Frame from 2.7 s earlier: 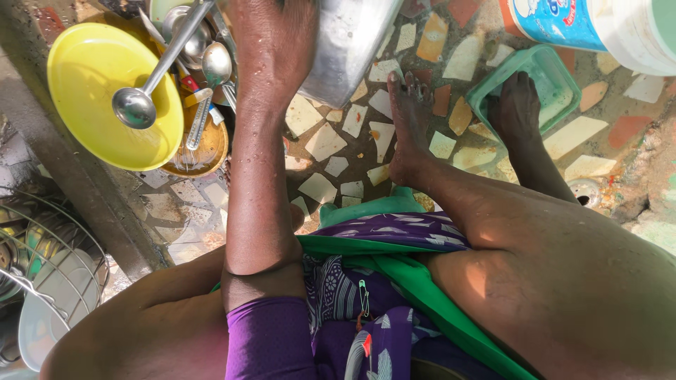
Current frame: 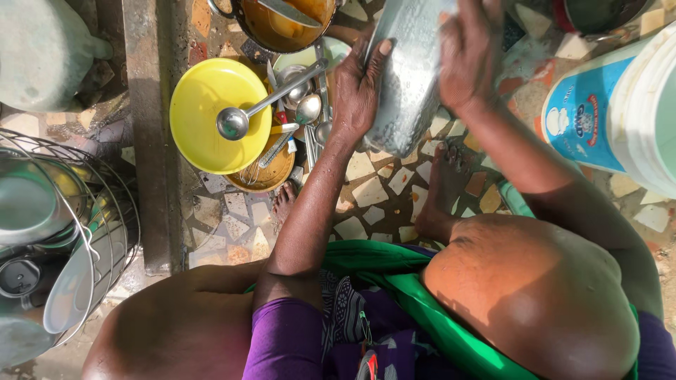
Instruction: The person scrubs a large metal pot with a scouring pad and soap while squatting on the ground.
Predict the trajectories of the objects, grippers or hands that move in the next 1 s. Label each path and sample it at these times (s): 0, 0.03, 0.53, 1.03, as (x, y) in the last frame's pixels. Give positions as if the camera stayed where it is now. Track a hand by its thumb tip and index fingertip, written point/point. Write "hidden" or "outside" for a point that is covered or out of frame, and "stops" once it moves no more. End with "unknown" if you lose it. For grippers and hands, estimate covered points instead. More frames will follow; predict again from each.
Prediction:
large metal pot: (407, 69) (399, 70) (381, 69) (381, 73)
left hand: (386, 46)/(377, 23) (378, 44)/(368, 22) (331, 41)/(320, 26) (340, 48)/(332, 32)
right hand: (461, 20)/outside (438, 52)/outside (414, 96)/(436, 58) (414, 101)/(439, 59)

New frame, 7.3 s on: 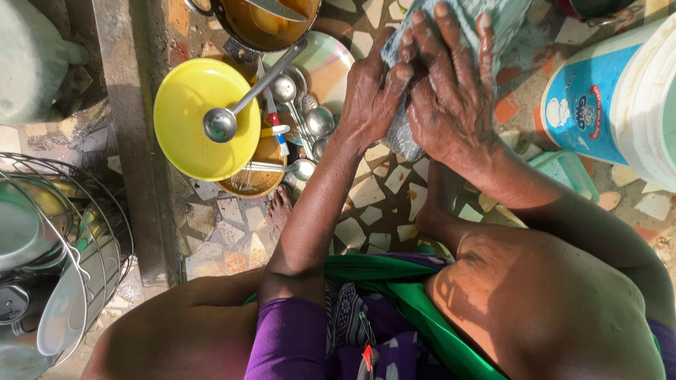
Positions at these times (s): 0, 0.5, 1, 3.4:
large metal pot: (449, 58) (426, 77) (394, 71) (452, 92)
blue-green scouring pad: (420, 37) (439, 37) (425, 56) hidden
left hand: (411, 71)/(400, 44) (390, 64)/(383, 55) (346, 54)/(342, 48) (442, 49)/(435, 40)
right hand: (418, 78)/(410, 45) (428, 85)/(429, 40) (410, 100)/(438, 49) unknown

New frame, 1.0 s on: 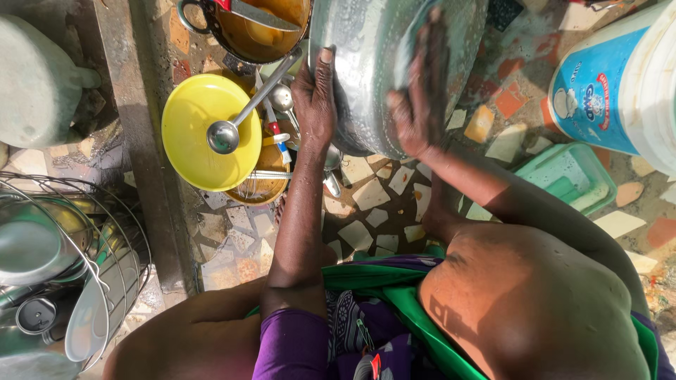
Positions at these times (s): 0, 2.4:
large metal pot: (386, 63) (449, 82)
left hand: (332, 50)/(331, 41) (435, 37)/(430, 25)

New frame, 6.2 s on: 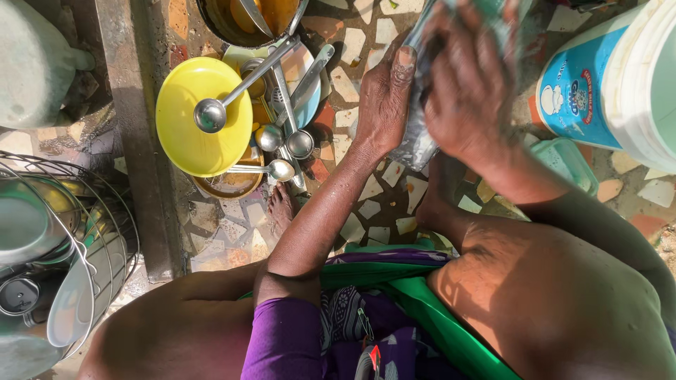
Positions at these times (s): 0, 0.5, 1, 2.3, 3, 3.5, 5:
large metal pot: (438, 74) (448, 66) (449, 63) (391, 68) (396, 66) (393, 69) (391, 71)
blue-green scouring pad: (449, 26) hidden hidden (402, 54) (430, 31) (448, 16) (429, 35)
left hand: (409, 57)/(416, 40) (420, 80)/(414, 31) (401, 72)/(411, 29) (335, 51)/(325, 35) (341, 48)/(330, 30) (331, 45)/(322, 30) (329, 49)/(316, 34)
right hand: (435, 79)/(440, 49) (437, 68)/(448, 24) (491, 38)/(486, 9) (411, 86)/(427, 36) (461, 29)/outside (442, 42)/outside (427, 60)/(452, 14)

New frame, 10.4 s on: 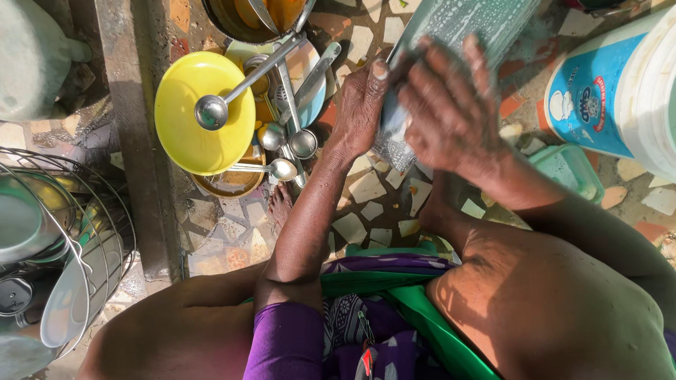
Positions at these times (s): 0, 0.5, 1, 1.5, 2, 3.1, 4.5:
large metal pot: (454, 53) (415, 73) (392, 77) (394, 83) (398, 82) (404, 79) (405, 77)
blue-green scouring pad: hidden (400, 93) (399, 87) (396, 72) (403, 63) (375, 90) (377, 86)
left hand: (375, 66)/(393, 63) (367, 62)/(377, 58) (309, 50)/(307, 53) (307, 52)/(302, 52) (317, 53)/(315, 55) (315, 51)/(309, 41) (321, 51)/(320, 72)
right hand: (413, 114)/(407, 83) (405, 138)/(402, 88) (393, 127)/(406, 83) (395, 104)/(398, 59) (398, 106)/(404, 61) (378, 115)/(374, 76) (370, 124)/(375, 70)

